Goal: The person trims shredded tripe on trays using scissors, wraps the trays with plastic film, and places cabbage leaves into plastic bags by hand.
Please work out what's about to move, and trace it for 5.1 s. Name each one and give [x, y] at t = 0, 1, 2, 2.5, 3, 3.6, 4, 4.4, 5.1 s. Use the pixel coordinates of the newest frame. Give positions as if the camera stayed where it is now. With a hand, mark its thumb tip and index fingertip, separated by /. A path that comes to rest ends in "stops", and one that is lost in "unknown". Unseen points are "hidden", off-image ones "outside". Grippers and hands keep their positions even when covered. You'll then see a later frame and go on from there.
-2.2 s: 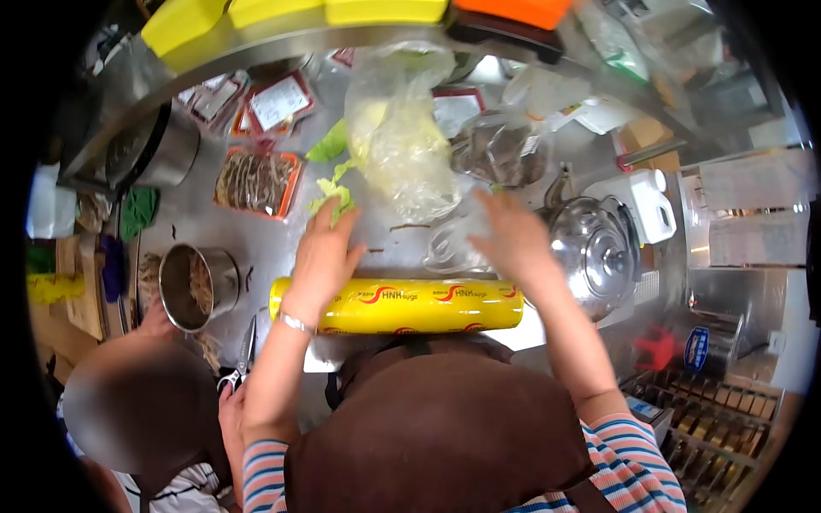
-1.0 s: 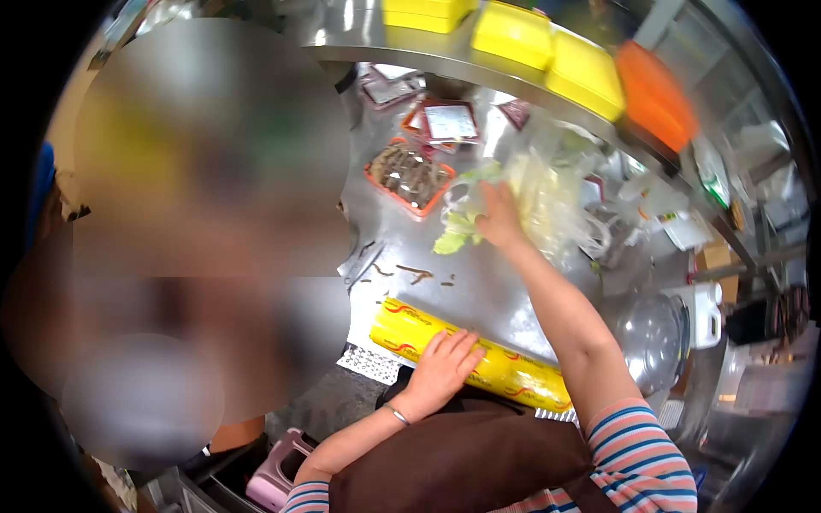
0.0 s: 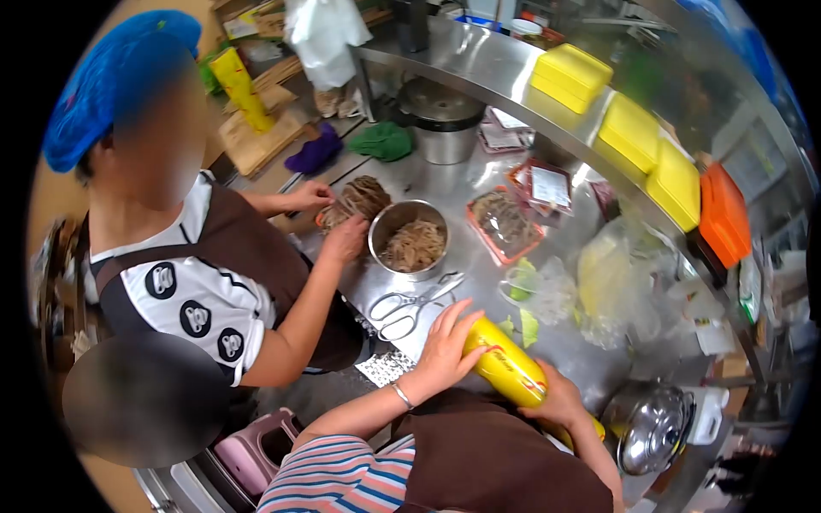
yellow roll of plastic film: [526, 382] [596, 333] [551, 370] [547, 370] [549, 372] [546, 369] [542, 368] [536, 366] [536, 366]
left hand: [481, 351]/[478, 316] [545, 389]/[553, 340] [535, 354]/[542, 345] [531, 353]/[533, 344] stops
right hand: [522, 411]/[540, 361] [580, 382]/[617, 340] [532, 385]/[540, 346] [531, 382]/[540, 349] [535, 381]/[542, 351] [532, 385]/[540, 349] stops

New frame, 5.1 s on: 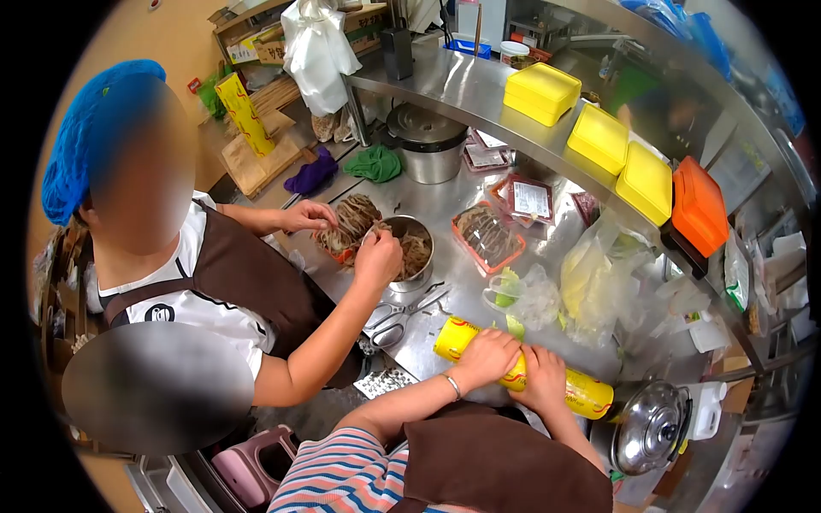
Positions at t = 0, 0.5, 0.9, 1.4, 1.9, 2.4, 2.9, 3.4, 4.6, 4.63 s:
left hand: [515, 353]/[515, 345] [518, 356]/[520, 347] [516, 355]/[517, 347] [514, 354]/[515, 346] [508, 346]/[515, 337] [477, 344]/[485, 337] [479, 348]/[488, 339] [466, 340]/[472, 331] [417, 316]/[423, 306] [417, 315]/[423, 305]

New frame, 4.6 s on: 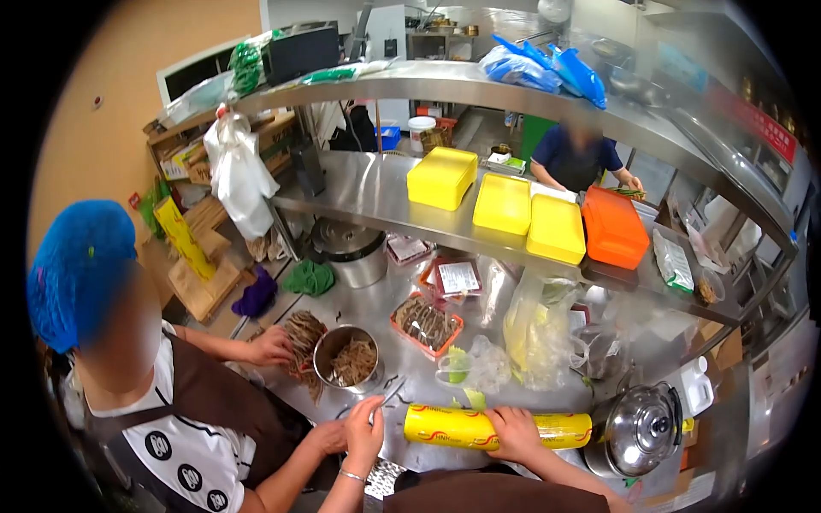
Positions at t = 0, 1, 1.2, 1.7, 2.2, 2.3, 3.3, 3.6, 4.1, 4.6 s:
yellow roll of plastic film: [498, 428] [502, 430] [502, 431] [503, 432] [498, 432] [495, 434] [627, 363] [625, 362] [622, 371] [622, 371]
small crumpled clear plastic bag: [484, 366] [484, 366] [484, 366] [484, 366] [484, 366] [484, 366] [484, 366] [489, 362] [422, 365] [424, 441]
green cabbage leaf scraps: [475, 398] [475, 398] [475, 398] [475, 398] [475, 398] [475, 398] [462, 403] [468, 394] [468, 394] [433, 409]
right hand: [491, 448]/[489, 412] [493, 447]/[489, 414] [493, 448]/[489, 414] [490, 453]/[486, 410] [489, 454]/[479, 415] [490, 456]/[484, 413] [600, 379]/[630, 365] [597, 382]/[633, 367] [506, 424]/[500, 393] [456, 415]/[439, 392]

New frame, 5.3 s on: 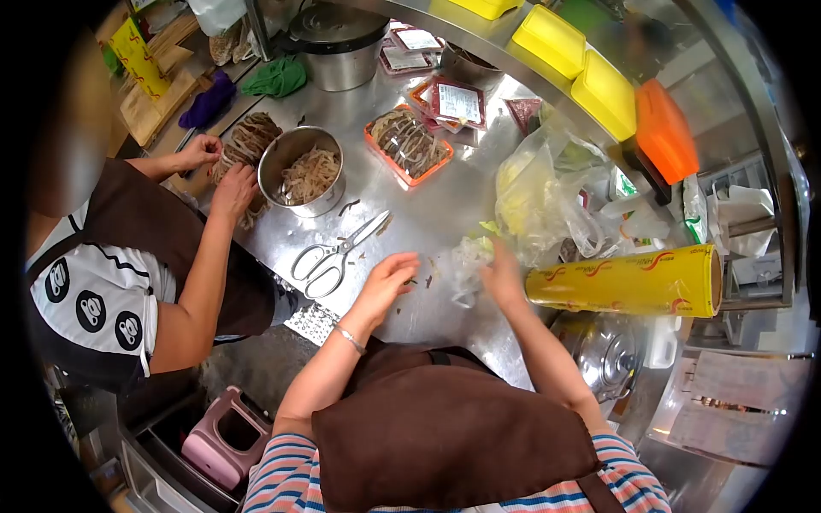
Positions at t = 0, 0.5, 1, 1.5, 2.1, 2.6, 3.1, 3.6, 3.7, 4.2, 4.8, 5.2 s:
small crumpled clear plastic bag: [464, 267] [437, 264] [377, 350] [308, 401] [228, 418] [162, 322] hidden hidden hidden hidden hidden hidden
green cabbage leaf scraps: [485, 239] [439, 251] [371, 373] [294, 454] [177, 379] [140, 341] hidden hidden hidden hidden hidden hidden
clear bag of shredded tripe: hidden hidden hidden outside outside outside outside outside outside outside [318, 502] [418, 417]
left hand: [411, 271]/[418, 262] [381, 309]/[382, 291] [350, 341]/[364, 328] [288, 413]/[286, 400] [238, 504]/[231, 497] [210, 486]/[213, 480] [244, 494]/[242, 493] outside outside outside outside outside
right hand: [481, 262]/[485, 240] [446, 265]/[444, 243] [384, 352]/[366, 349] [310, 441]/[284, 426] [216, 432]/[215, 428] [147, 323]/[148, 325] [129, 291]/[136, 290] [202, 462]/[202, 461] outside outside outside [413, 432]/[408, 421]

